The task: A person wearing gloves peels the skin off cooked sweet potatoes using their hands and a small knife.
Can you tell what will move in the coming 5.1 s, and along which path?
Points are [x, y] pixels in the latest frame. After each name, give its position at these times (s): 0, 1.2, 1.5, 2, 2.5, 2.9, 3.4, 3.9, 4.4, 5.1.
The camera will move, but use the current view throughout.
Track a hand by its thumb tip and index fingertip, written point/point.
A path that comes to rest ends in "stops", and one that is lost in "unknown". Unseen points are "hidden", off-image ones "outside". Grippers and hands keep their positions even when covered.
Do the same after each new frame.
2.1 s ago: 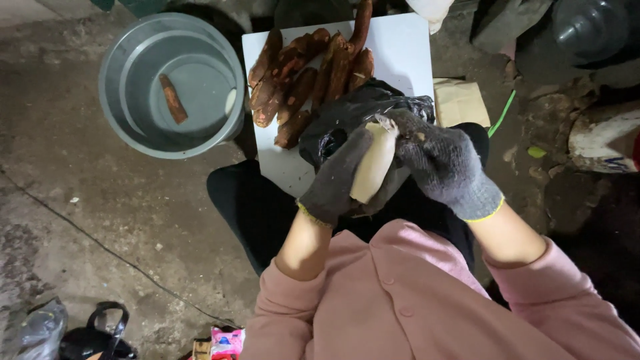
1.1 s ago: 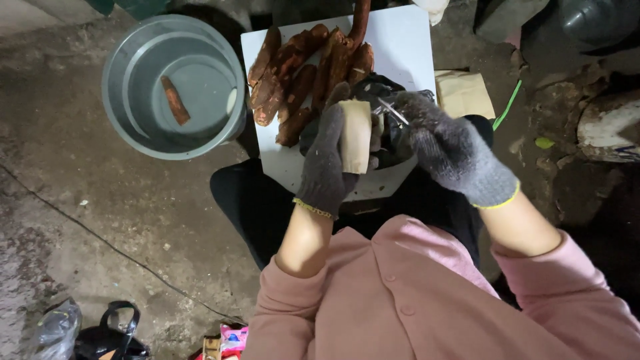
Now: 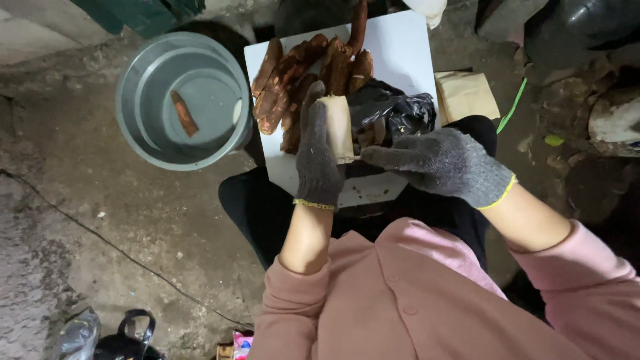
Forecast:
pale peeled tuber piece: [337, 129] [330, 129] [318, 130] [351, 147] [344, 145] [356, 157] [348, 152] [347, 155] stops
small knife with pink handle: [375, 160] [370, 154] [380, 168] [379, 168] [373, 181] [386, 125] [380, 150] [375, 174] hidden hidden
left hand: [325, 99]/[363, 93] [312, 100]/[349, 97] [301, 97]/[335, 97] [329, 102]/[355, 101] [326, 111]/[354, 101] [339, 119]/[364, 111] [332, 105]/[361, 105] [327, 109]/[359, 108] [328, 108]/[358, 109] [327, 103]/[354, 107]
right hand: [397, 164]/[373, 154] [378, 175]/[367, 162] [385, 179]/[373, 162] [384, 178]/[362, 155] [380, 189]/[357, 174] [390, 142]/[374, 122] [390, 164]/[376, 151] [390, 172]/[370, 165] [392, 184]/[374, 173] [390, 171]/[368, 159]

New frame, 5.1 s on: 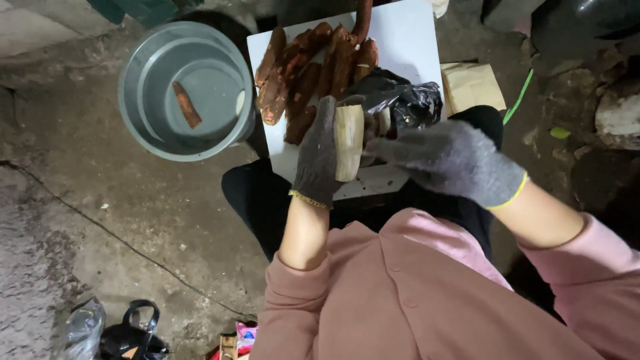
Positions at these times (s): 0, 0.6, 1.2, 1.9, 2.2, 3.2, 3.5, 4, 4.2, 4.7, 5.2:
pale peeled tuber piece: [348, 143] [351, 145] [354, 144] [331, 134] [339, 134] [372, 141] [363, 139] [358, 127] [360, 131] [377, 146] [362, 129]
small knife with pink handle: hidden hidden [389, 122] [383, 148] [378, 144] [403, 112] [404, 105] [387, 161] [386, 164] [398, 107] [410, 113]
left hand: [333, 92]/[359, 96] [326, 101]/[360, 103] [332, 99]/[365, 96] [315, 113]/[301, 100] [347, 131]/[326, 117] [374, 155]/[356, 117] [385, 160]/[348, 118] [346, 112]/[362, 115] [344, 107]/[370, 113] [356, 133]/[372, 124] [360, 141]/[354, 107]
right hand: [397, 160]/[375, 149] [393, 160]/[377, 152] [405, 143]/[389, 136] [362, 150]/[361, 124] [341, 157]/[342, 126] [391, 107]/[378, 102] [413, 106]/[396, 83] [389, 165]/[375, 139] [395, 168]/[378, 143] [406, 128]/[395, 108] [409, 111]/[400, 95]

